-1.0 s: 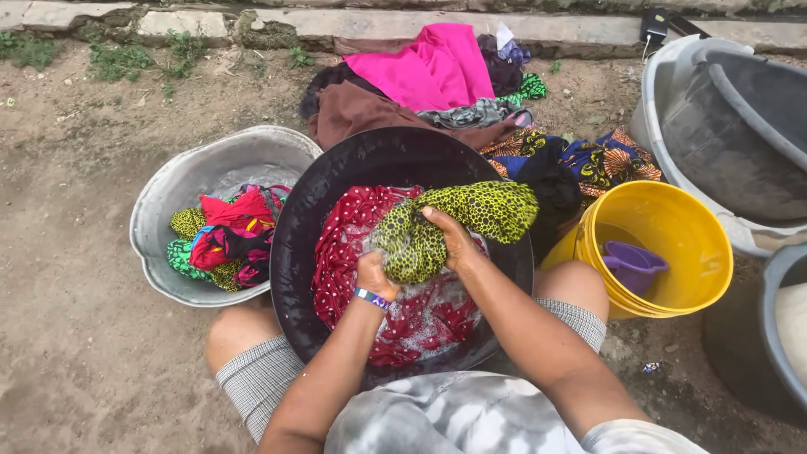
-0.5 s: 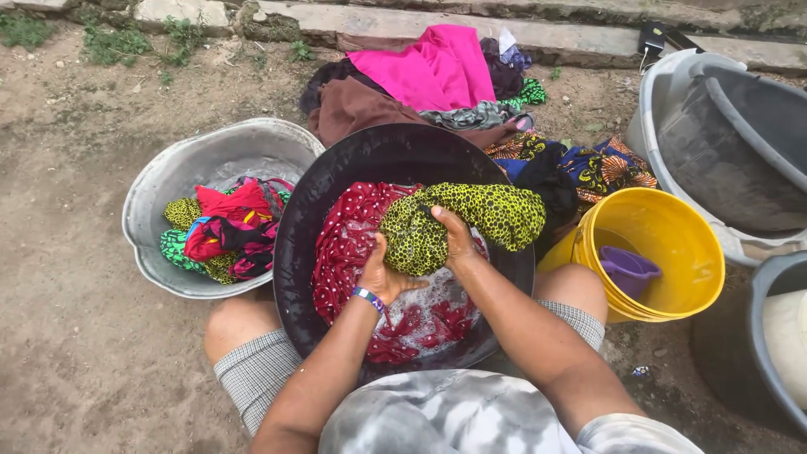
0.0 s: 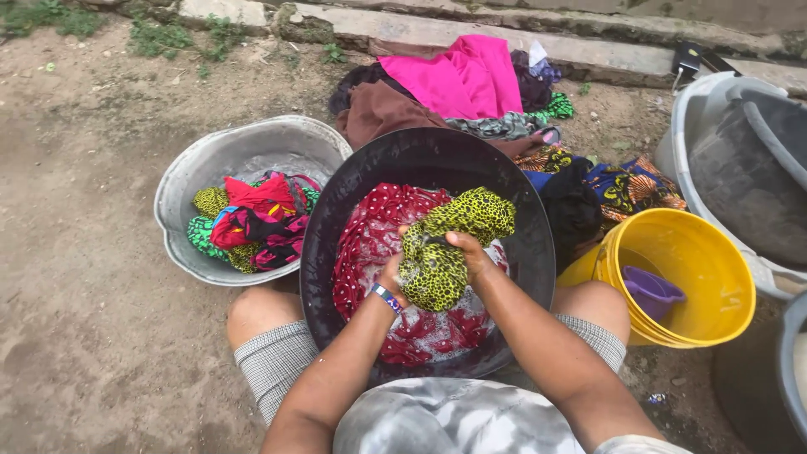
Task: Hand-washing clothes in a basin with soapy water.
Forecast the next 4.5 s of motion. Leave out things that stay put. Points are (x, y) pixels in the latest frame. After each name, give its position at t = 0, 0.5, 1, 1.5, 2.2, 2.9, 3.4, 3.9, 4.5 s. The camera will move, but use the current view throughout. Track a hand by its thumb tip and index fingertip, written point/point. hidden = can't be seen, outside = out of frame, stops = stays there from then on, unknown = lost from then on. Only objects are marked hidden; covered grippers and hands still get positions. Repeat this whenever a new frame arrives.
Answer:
yellow-green and black patterned cloth: (449, 245) (491, 225) (437, 339) (517, 198) (418, 347) (394, 327) (404, 153) (377, 271) (363, 326)
left hand: (411, 241)/(431, 242) (410, 229)/(435, 227) (406, 228)/(435, 231) (420, 231)/(440, 234) (422, 242)/(427, 249) (434, 251)/(429, 249) (406, 234)/(422, 211) (418, 207)/(430, 202) (432, 257)/(444, 259)
right hand: (444, 234)/(428, 237) (462, 218)/(456, 204) (401, 277)/(389, 266) (440, 201)/(439, 188) (406, 305)/(398, 295) (364, 277)/(367, 266) (434, 172)/(475, 125) (426, 253)/(435, 220) (373, 307)/(360, 295)

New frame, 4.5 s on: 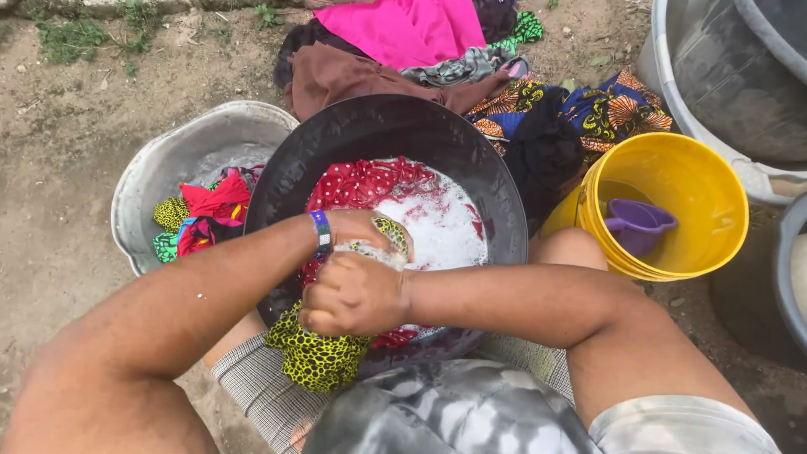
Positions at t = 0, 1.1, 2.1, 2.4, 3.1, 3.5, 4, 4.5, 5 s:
yellow-green and black patterned cloth: (328, 338) (389, 203) (398, 263) (400, 276) (371, 273) (384, 287) (383, 267) (351, 294) (379, 250)
left hand: (395, 246)/(409, 245) (258, 175)/(282, 189) (379, 176)/(382, 149) (371, 201)/(411, 155) (380, 210)/(353, 168) (371, 214)/(386, 177) (340, 197)/(376, 165) (413, 212)/(413, 179) (391, 162)/(376, 126)
right hand: (327, 323)/(310, 315) (403, 228)/(397, 209) (366, 260)/(364, 242) (429, 259)/(412, 257) (350, 276)/(343, 248) (384, 275)/(366, 247) (414, 256)/(371, 257) (353, 237)/(356, 211) (342, 210)/(352, 194)

